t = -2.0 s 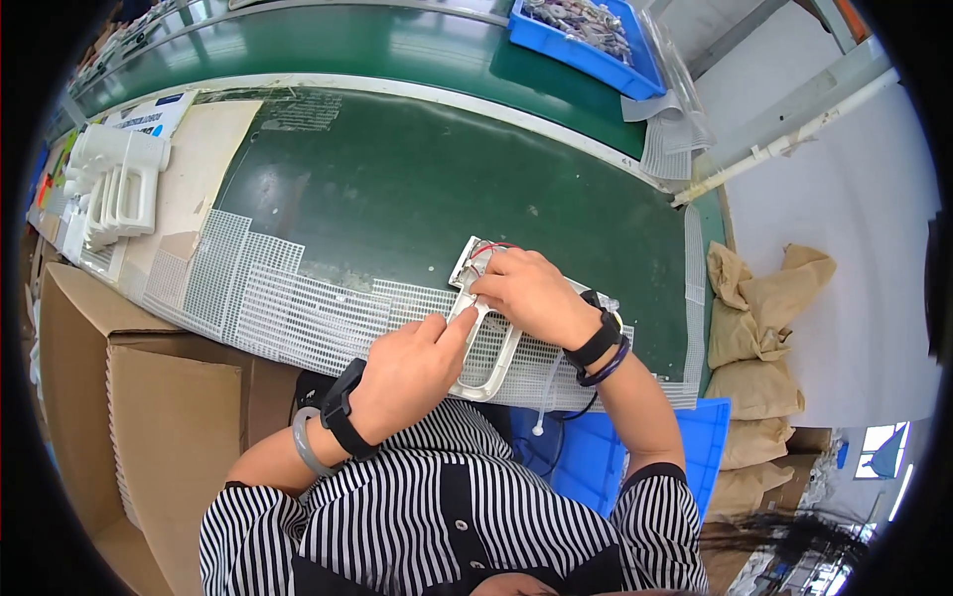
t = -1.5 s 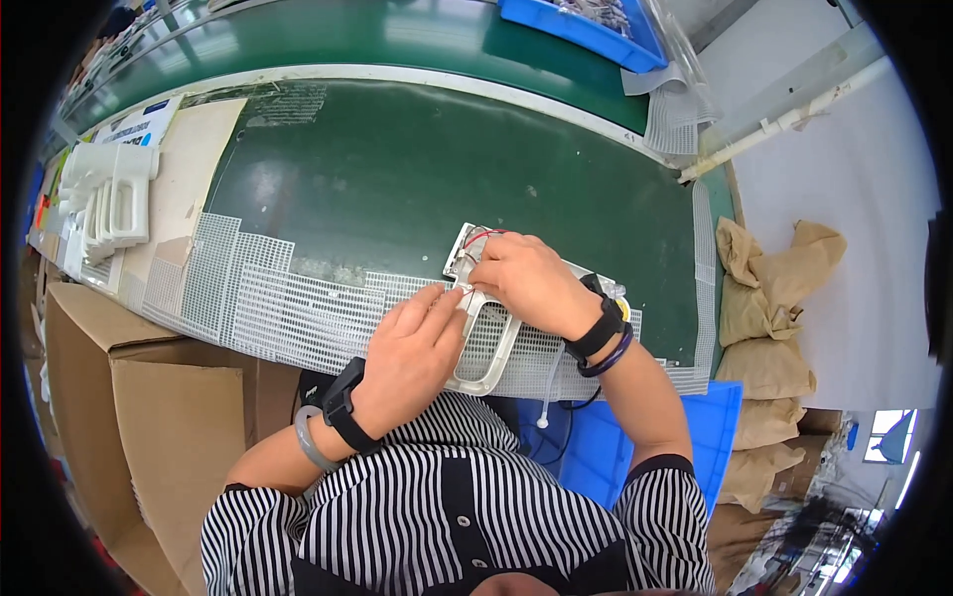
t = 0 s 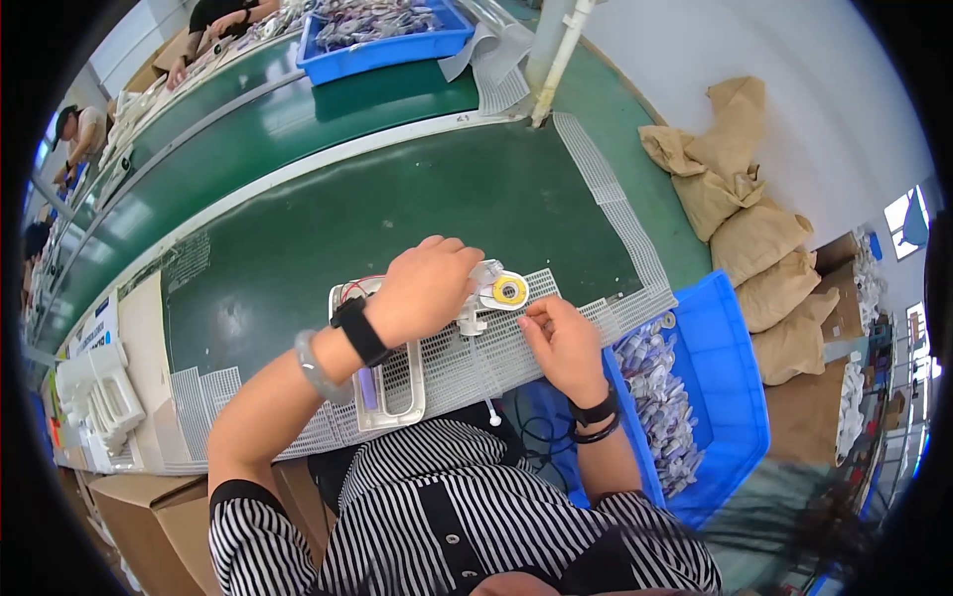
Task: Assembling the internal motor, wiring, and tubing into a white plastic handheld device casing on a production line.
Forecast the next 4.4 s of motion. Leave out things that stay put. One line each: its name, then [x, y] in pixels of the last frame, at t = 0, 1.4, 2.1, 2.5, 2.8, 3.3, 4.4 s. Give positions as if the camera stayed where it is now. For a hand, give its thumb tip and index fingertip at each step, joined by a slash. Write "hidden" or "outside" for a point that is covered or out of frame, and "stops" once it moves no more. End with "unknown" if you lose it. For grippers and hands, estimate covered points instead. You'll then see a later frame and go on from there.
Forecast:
wired motor assembly with tubing and yellow nozzle: [476, 295] [432, 274] [421, 293] [437, 291] [438, 286] [467, 289] [486, 295]
left hand: [464, 286]/[473, 260] [444, 236]/[440, 224] [500, 352]/[504, 320] [448, 231]/[414, 258] [468, 232]/[447, 242] [477, 285]/[491, 264] [471, 296]/[472, 288]
right hand: [522, 321]/[532, 315] [544, 263]/[555, 266] [522, 339]/[489, 329] [514, 325]/[509, 305] [503, 335]/[501, 312] [497, 337]/[515, 310] [499, 335]/[506, 260]

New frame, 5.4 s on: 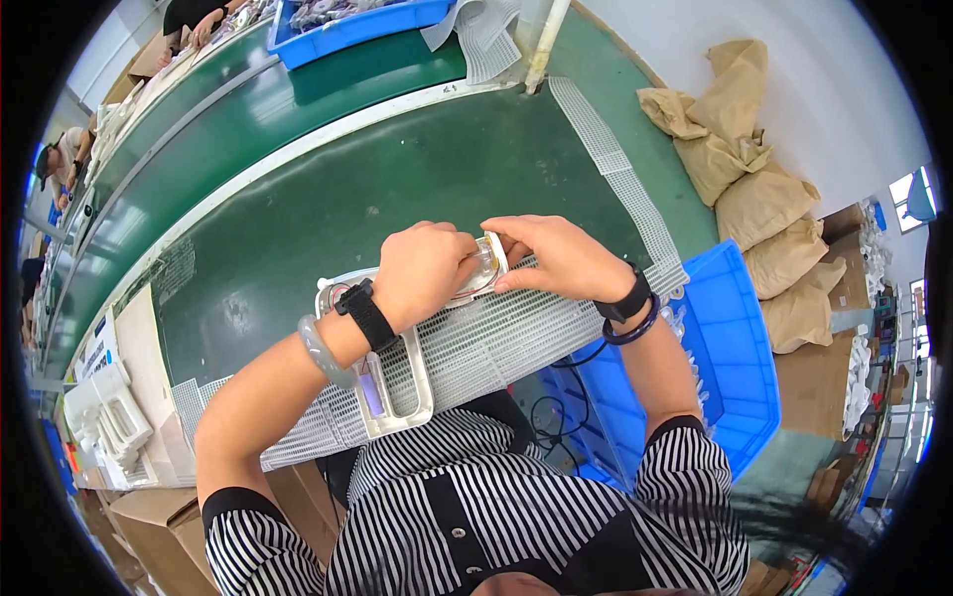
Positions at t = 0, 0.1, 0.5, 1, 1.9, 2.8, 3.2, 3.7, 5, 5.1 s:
white plastic gun-shaped casing half: [405, 337] [403, 339] [402, 360] [406, 358] [403, 356] [406, 366] [406, 364] [407, 360] [388, 320] [387, 321]
wired motor assembly with tubing and yellow nozzle: [476, 271] [477, 271] [484, 267] [481, 269] [482, 268] [483, 271] [482, 271] [483, 273] [411, 291] [410, 291]
left hand: [470, 262]/[459, 262] [472, 263]/[461, 262] [470, 264]/[461, 267] [469, 265]/[458, 268] [471, 270]/[457, 273] [471, 271]/[459, 275] [472, 271]/[457, 277] [463, 287]/[462, 280] [383, 349]/[377, 318] [384, 349]/[377, 314]
right hand: [499, 292]/[486, 231] [500, 293]/[488, 230] [499, 272]/[488, 230] [492, 277]/[485, 233] [496, 267]/[484, 241] [496, 277]/[488, 245] [493, 274]/[491, 246] [498, 287]/[494, 242] [495, 288]/[499, 279] [494, 288]/[497, 279]

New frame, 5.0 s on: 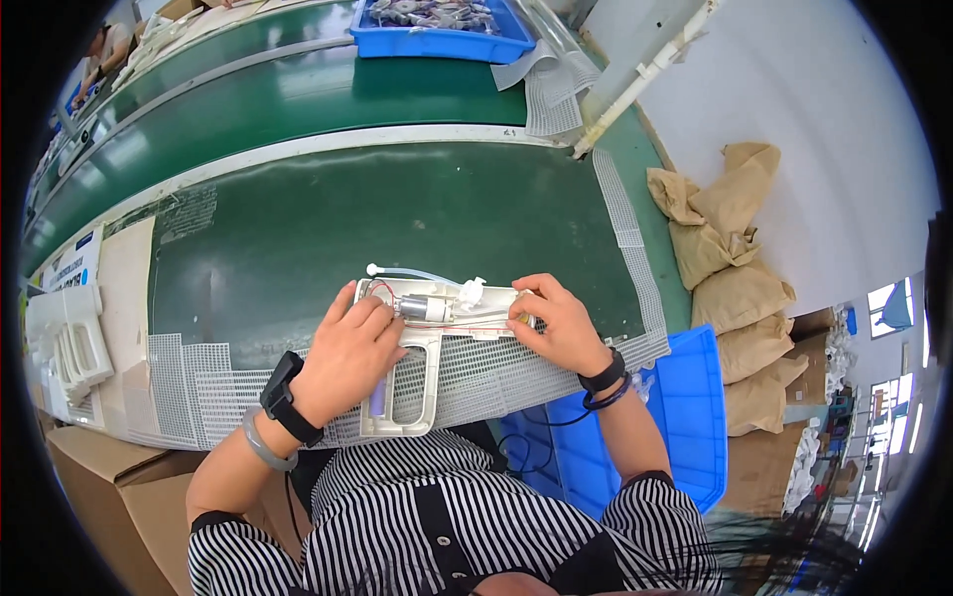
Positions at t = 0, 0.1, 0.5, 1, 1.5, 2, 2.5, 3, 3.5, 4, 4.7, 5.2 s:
white plastic gun-shaped casing half: [421, 331] [422, 331] [419, 332] [425, 329] [438, 328] [422, 331] [406, 330] [410, 341] [412, 315] [399, 314] [415, 331] [413, 325]
wired motor assembly with tubing and yellow nozzle: [438, 308] [438, 309] [437, 311] [440, 303] [449, 304] [455, 304] [460, 309] [467, 313] [469, 323] [475, 326] [438, 308] [433, 304]
left hand: [397, 356]/[400, 326] [398, 357]/[401, 323] [404, 361]/[407, 323] [402, 359]/[397, 323] [418, 360]/[404, 332] [422, 313]/[442, 295] [466, 286]/[475, 289] [481, 323]/[480, 302] [466, 338]/[478, 324] [470, 337]/[485, 324] [344, 399]/[345, 365] [370, 412]/[371, 378]
right hand: [514, 324]/[518, 317] [514, 324]/[518, 317] [510, 334]/[516, 329] [505, 320]/[506, 312] [518, 326]/[518, 318] [502, 325]/[502, 319] [498, 322]/[497, 315] [495, 322]/[494, 310] [495, 321]/[498, 309] [498, 319]/[502, 308] [523, 292]/[517, 279] [488, 331]/[488, 321]

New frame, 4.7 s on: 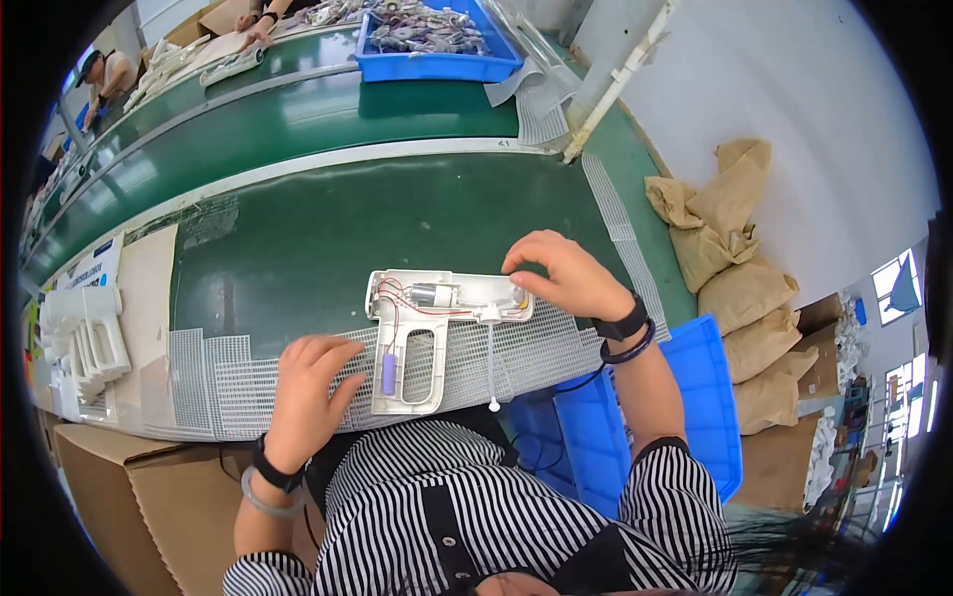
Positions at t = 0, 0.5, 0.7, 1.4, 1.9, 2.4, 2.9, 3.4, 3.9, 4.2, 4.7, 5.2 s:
wired motor assembly with tubing and yellow nozzle: [442, 297] [438, 296] [440, 295] [439, 299] [443, 296] [478, 300] [484, 300] [486, 301] [485, 305] [485, 304] [434, 297] [486, 307]
left hand: [356, 382]/[358, 348] [381, 395]/[382, 361] [380, 396]/[379, 361] [345, 401]/[346, 380] [385, 365]/[391, 341] [474, 308]/[479, 287] [470, 302]/[485, 290] [475, 328]/[495, 311] [470, 325]/[492, 305] [469, 327]/[492, 304] [489, 331]/[504, 313] [483, 319]/[489, 303]
right hand: [518, 278]/[513, 268] [490, 320]/[489, 311] [490, 323]/[491, 314] [482, 305]/[485, 286] [493, 317]/[494, 301] [489, 298]/[495, 290] [513, 288]/[517, 263] [510, 318]/[507, 276] [507, 320]/[504, 279] [511, 316]/[507, 281] [513, 320]/[508, 276] [509, 328]/[506, 276]

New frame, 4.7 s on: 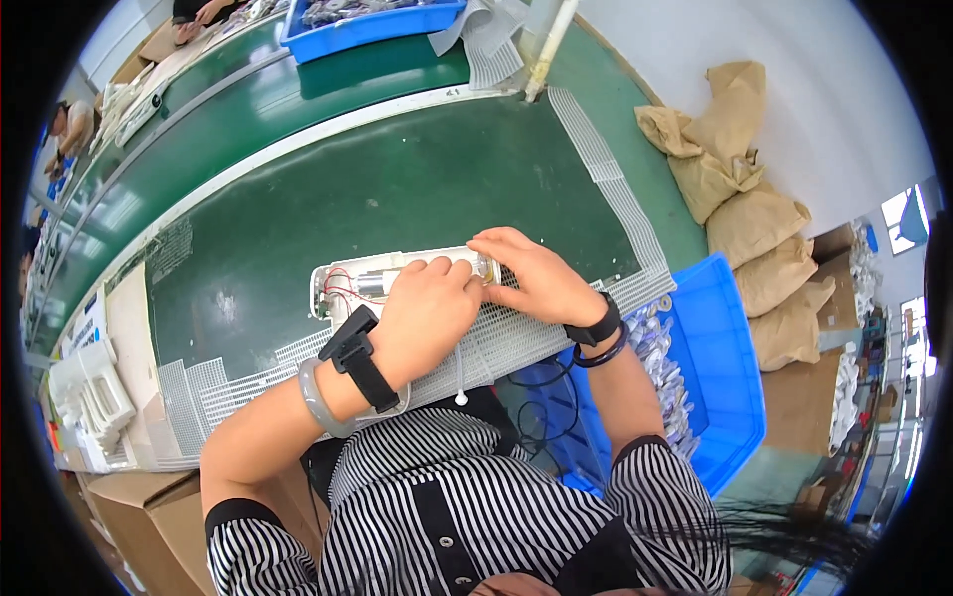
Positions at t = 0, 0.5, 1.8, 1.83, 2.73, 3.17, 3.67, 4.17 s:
wired motor assembly with tubing and yellow nozzle: [390, 282] [450, 284] [419, 288] [419, 283] [391, 283] [395, 281] [395, 281] hidden
left hand: [459, 309]/[473, 286] [449, 298]/[451, 279] [409, 318]/[414, 276] [401, 321]/[406, 277] [343, 412]/[331, 377] [262, 417]/[247, 395] [231, 419]/[216, 404] [205, 407]/[196, 394]
right hand: [485, 292]/[473, 242] [483, 301]/[471, 242] [489, 301]/[475, 239] [493, 300]/[478, 238] [460, 296]/[458, 282] [414, 239]/[413, 232] [434, 236]/[440, 238] [409, 183]/[417, 190]

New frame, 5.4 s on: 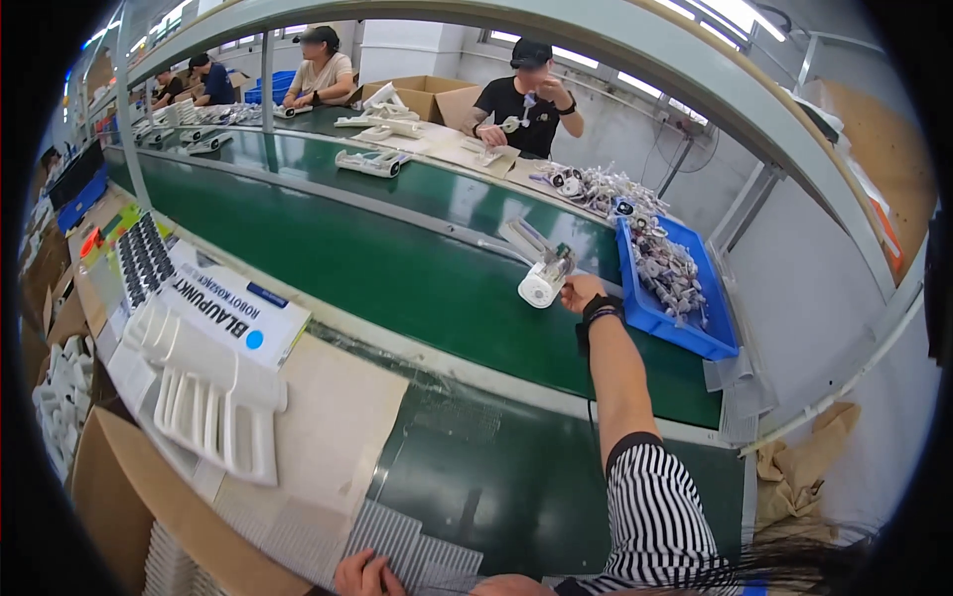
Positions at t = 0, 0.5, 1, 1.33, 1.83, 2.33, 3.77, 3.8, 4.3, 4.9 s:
white plastic gun-shaped casing half: [542, 268] [550, 247] [548, 240] [548, 240] [548, 240] [548, 240] hidden hidden hidden hidden
wired motor assembly with tubing and yellow nozzle: [555, 265] [552, 244] [550, 237] [550, 237] [550, 237] [550, 237] hidden hidden hidden hidden
white plastic gun-shaped casing half: [246, 405] [246, 405] [246, 405] [246, 405] [267, 391] [339, 392] [609, 526] [611, 526] [629, 530] [627, 534]
left hand: [388, 551]/[379, 531] [401, 547]/[397, 524] [401, 549]/[396, 530] [389, 561]/[381, 548] [392, 551]/[391, 544] [392, 547]/[377, 534] outside/[569, 585] outside/[572, 585] outside/[591, 583] outside/[586, 587]
right hand: [562, 277]/[558, 278] [567, 260]/[560, 253] [536, 250]/[534, 248] [283, 391]/[274, 332] [252, 428]/[289, 361] [332, 435]/[334, 413] outside outside outside outside

